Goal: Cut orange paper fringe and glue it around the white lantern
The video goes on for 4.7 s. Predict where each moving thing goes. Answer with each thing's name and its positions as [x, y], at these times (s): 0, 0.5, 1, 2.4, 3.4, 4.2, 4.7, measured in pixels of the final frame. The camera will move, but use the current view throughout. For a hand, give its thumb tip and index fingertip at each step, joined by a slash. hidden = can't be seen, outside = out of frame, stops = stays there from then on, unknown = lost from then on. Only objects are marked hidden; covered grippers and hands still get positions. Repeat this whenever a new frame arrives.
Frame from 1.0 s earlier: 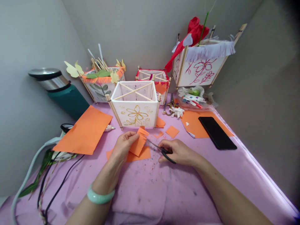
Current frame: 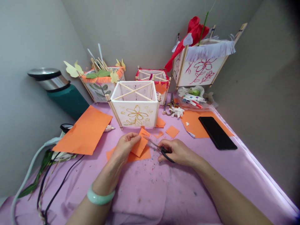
black-handled scissors: [161, 149] [160, 149] [160, 149] [165, 155] [171, 155] stops
black smartphone: [217, 133] [217, 133] [217, 133] [217, 133] [211, 132] [214, 139] [215, 138]
right hand: [157, 161]/[160, 152] [157, 160]/[160, 153] [157, 160]/[161, 153] [173, 158]/[170, 154] [204, 132]/[217, 124] [216, 143]/[219, 140] [180, 163]/[179, 158]

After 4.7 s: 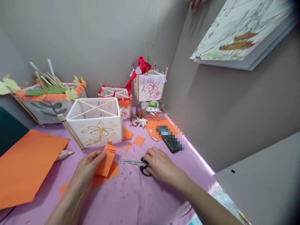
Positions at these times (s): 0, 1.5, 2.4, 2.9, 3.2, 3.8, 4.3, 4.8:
black-handled scissors: [140, 164] [133, 161] [129, 162] [138, 164] [140, 164] [140, 164] [139, 168] [150, 165]
left hand: [108, 153]/[107, 153] [108, 153]/[107, 155] [115, 155]/[114, 154] [110, 154]/[109, 151] [110, 154]/[109, 151] [113, 156]/[110, 153] stops
right hand: [147, 168]/[146, 164] [134, 174]/[131, 164] [129, 172]/[127, 163] [145, 168]/[143, 162] [180, 146]/[173, 142] [146, 166]/[143, 158] [148, 169]/[144, 165] [156, 169]/[153, 164]

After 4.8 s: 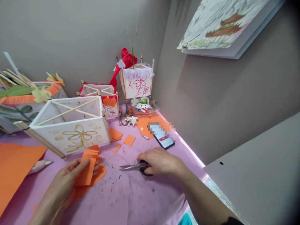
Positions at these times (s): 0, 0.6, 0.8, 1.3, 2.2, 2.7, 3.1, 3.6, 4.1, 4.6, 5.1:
black-handled scissors: [139, 166] [121, 161] [122, 164] [117, 162] [116, 168] stops
left hand: [94, 162]/[92, 159] [90, 161]/[89, 158] [92, 160]/[91, 161] [90, 159]/[89, 160] [93, 160]/[94, 162] [96, 161]/[97, 162] stops
right hand: [146, 170]/[142, 165] [124, 172]/[120, 163] [121, 181]/[120, 167] [115, 176]/[116, 165] [114, 183]/[116, 171] [114, 182]/[115, 170] [112, 182]/[116, 170] [115, 178]/[117, 169] [113, 179]/[114, 168] [115, 178]/[116, 169] [115, 178]/[117, 168]

